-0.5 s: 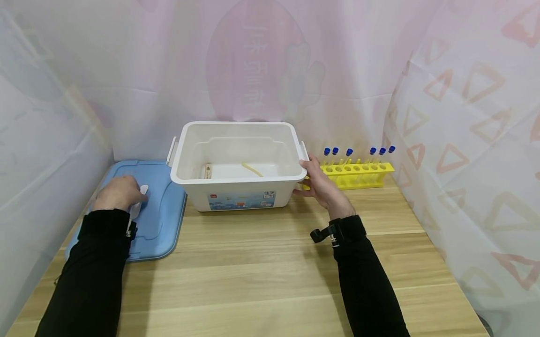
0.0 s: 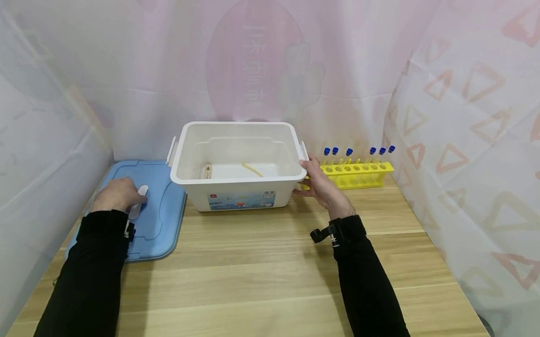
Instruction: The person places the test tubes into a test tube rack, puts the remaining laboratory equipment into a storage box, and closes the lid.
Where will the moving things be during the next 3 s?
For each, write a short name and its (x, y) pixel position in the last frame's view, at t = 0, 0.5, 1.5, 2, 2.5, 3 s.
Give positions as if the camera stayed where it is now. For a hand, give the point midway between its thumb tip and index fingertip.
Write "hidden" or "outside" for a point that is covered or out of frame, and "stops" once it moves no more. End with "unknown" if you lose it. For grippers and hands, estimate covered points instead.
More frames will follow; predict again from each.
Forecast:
blue storage box lid with white handle: hidden (135, 205) (120, 179) (109, 159) (102, 137) hidden

